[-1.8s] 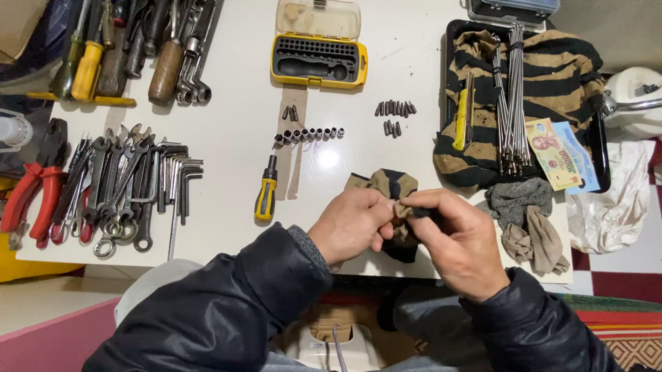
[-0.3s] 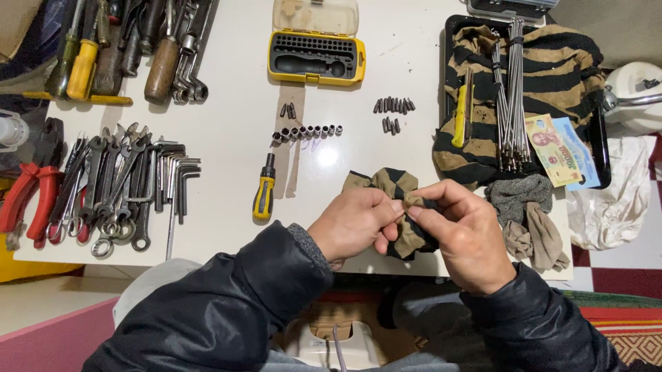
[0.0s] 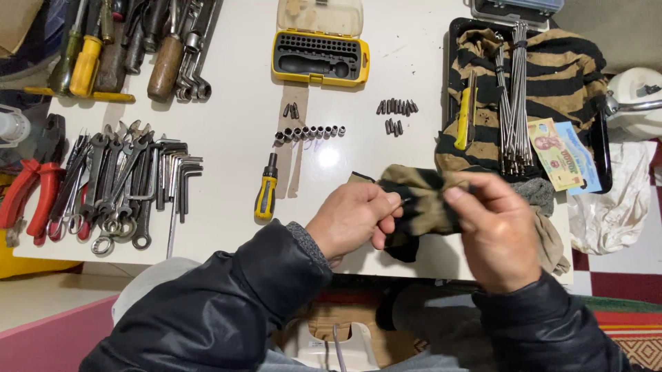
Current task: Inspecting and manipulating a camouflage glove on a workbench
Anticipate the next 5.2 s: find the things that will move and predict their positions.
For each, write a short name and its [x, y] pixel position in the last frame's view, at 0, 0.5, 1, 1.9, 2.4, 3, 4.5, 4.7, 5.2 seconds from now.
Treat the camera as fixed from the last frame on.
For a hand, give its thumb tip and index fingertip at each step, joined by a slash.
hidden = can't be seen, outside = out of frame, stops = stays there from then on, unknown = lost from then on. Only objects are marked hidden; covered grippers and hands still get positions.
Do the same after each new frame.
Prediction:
tan and black striped cloth: [417, 204] [404, 207] [402, 210] [405, 208] [405, 207] [404, 207] [408, 204] [407, 203] [401, 199]
left hand: [397, 195]/[398, 219] [405, 206]/[399, 226] [404, 199]/[397, 222] [408, 209]/[400, 225] [408, 214]/[400, 226] [404, 211]/[401, 220] [412, 211]/[402, 228] [414, 219]/[404, 234] [402, 215]/[409, 223]
right hand: [450, 194]/[449, 178] [422, 214]/[412, 196] [420, 211]/[408, 195] [425, 213]/[419, 196] [425, 215]/[414, 202] [423, 213]/[413, 201] [435, 210]/[429, 190] [432, 209]/[420, 194] [414, 216]/[406, 206]

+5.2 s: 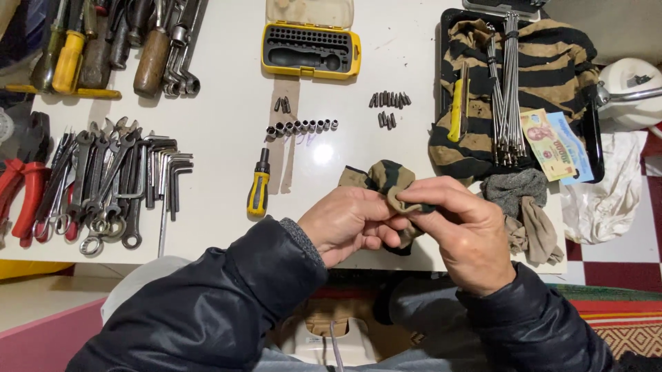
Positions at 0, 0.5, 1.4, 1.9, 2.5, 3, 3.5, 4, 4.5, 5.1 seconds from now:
tan and black striped cloth: [396, 192] [397, 192] [402, 192] [415, 197] [417, 195] [403, 193] [416, 197] [409, 192] [405, 190] [417, 190]
left hand: [397, 209]/[404, 216] [397, 218]/[400, 222] [404, 206]/[406, 213] [404, 197]/[406, 201] [404, 197]/[410, 198] [403, 203]/[412, 206] [405, 202]/[410, 201] [404, 206]/[415, 205] [408, 214]/[415, 209] [406, 206]/[408, 202]
right hand: [409, 209]/[401, 199] [414, 208]/[403, 202] [424, 211]/[418, 193] [446, 182]/[442, 163] [440, 190]/[439, 170] [417, 203]/[410, 193] [438, 202]/[430, 187] [423, 194]/[417, 183] [426, 195]/[418, 182] [448, 173]/[450, 158]

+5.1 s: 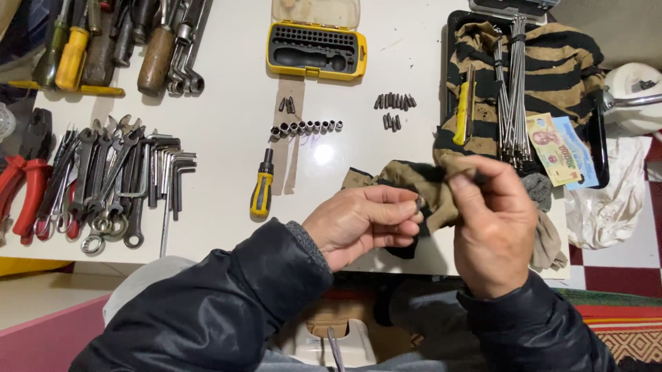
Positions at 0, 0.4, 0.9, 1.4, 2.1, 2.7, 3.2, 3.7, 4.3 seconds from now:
tan and black striped cloth: [424, 193] [418, 197] [423, 200] [422, 202] [428, 206] [416, 209] [423, 208] [413, 208] [412, 211]
left hand: [412, 209]/[414, 205] [412, 208]/[418, 202] [411, 211]/[416, 203] [408, 206]/[411, 199] [411, 203]/[420, 193] [406, 198]/[417, 188] [407, 193]/[414, 191] [402, 198]/[413, 187] [408, 200]/[418, 194]
right hand: [456, 176]/[459, 161] [433, 200]/[428, 182] [435, 187]/[437, 184] [434, 184]/[435, 178] [448, 192]/[457, 165] [427, 201]/[428, 192] [443, 193]/[442, 175] [422, 211]/[426, 203] [425, 206]/[426, 198]

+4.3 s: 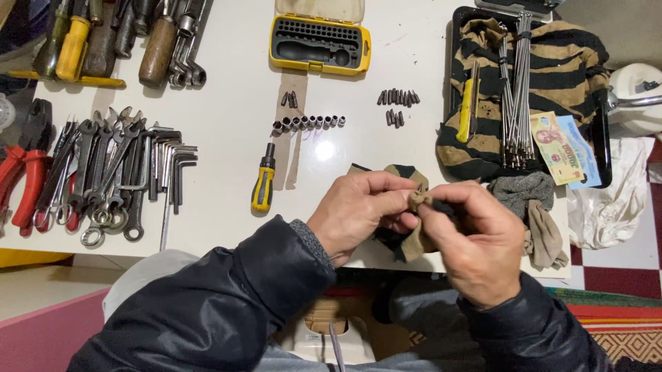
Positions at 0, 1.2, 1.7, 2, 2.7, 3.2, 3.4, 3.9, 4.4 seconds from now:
tan and black striped cloth: [413, 207] [415, 207] [417, 207] [420, 208] [424, 207] [427, 206] [416, 205] stops
small metal screwdriver bit: hidden hidden hidden [409, 183] [420, 196] [420, 197] hidden hidden hidden
left hand: [409, 196]/[419, 190] [409, 195]/[421, 194] [411, 194]/[423, 189] [407, 189]/[411, 188] [413, 202]/[419, 193] [412, 200]/[417, 197] [413, 203]/[408, 201] [413, 212]/[417, 214] [411, 218]/[409, 204]
right hand: [427, 202]/[427, 194] [426, 195]/[430, 187] [427, 194]/[431, 186] [438, 194]/[438, 179] [440, 184]/[447, 176] [449, 184]/[448, 171] [428, 200]/[417, 189] [432, 203]/[429, 201] [434, 199]/[422, 204]

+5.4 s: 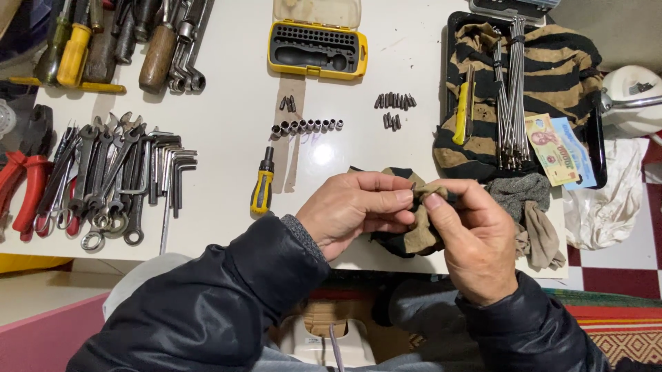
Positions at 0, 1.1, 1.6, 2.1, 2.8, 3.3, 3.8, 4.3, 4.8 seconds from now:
tan and black striped cloth: [418, 210] [418, 206] [411, 205] [414, 203] [405, 200] stops
left hand: [410, 196]/[411, 190] [405, 194]/[407, 187] [406, 196]/[413, 187] [408, 205]/[411, 194] [406, 204]/[415, 195] [405, 206]/[418, 190] [402, 207]/[413, 195] stops
right hand: [433, 197]/[427, 187] [435, 198]/[437, 176] [426, 199]/[424, 187] [425, 192]/[422, 180] [423, 204]/[416, 197] [421, 209]/[415, 197] [418, 204]/[410, 194] stops

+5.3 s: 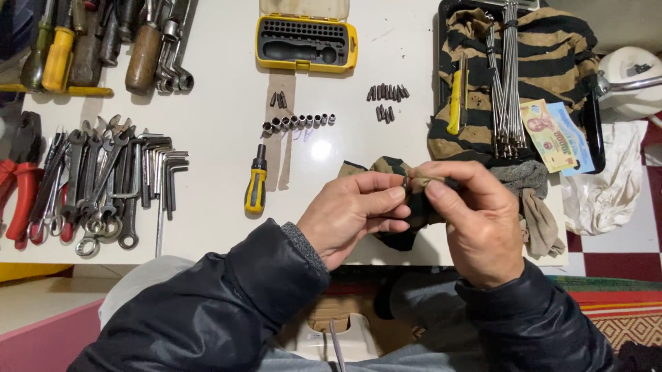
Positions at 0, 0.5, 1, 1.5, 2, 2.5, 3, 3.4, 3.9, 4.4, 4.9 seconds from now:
small metal screwdriver bit: [405, 183] [413, 196] [414, 200] [412, 198] [411, 196] [408, 196] [405, 195] [403, 195] [405, 197] [406, 197] hidden
left hand: [402, 194]/[405, 187] [408, 204]/[412, 198] [407, 206]/[414, 198] [405, 203]/[400, 199] [405, 205]/[405, 196] [407, 211]/[399, 200] [406, 202]/[400, 198] [395, 198]/[388, 191] [397, 199]/[391, 195] [398, 199]/[392, 194] [406, 206]/[404, 198]
right hand: [431, 187]/[426, 172] [427, 182]/[424, 172] [429, 178]/[425, 171] [421, 194]/[419, 179] [438, 182]/[446, 163] [418, 197]/[410, 198] [420, 201]/[413, 194] [450, 180]/[443, 167] [446, 186]/[446, 170] [456, 187]/[462, 169] [422, 211]/[421, 200]

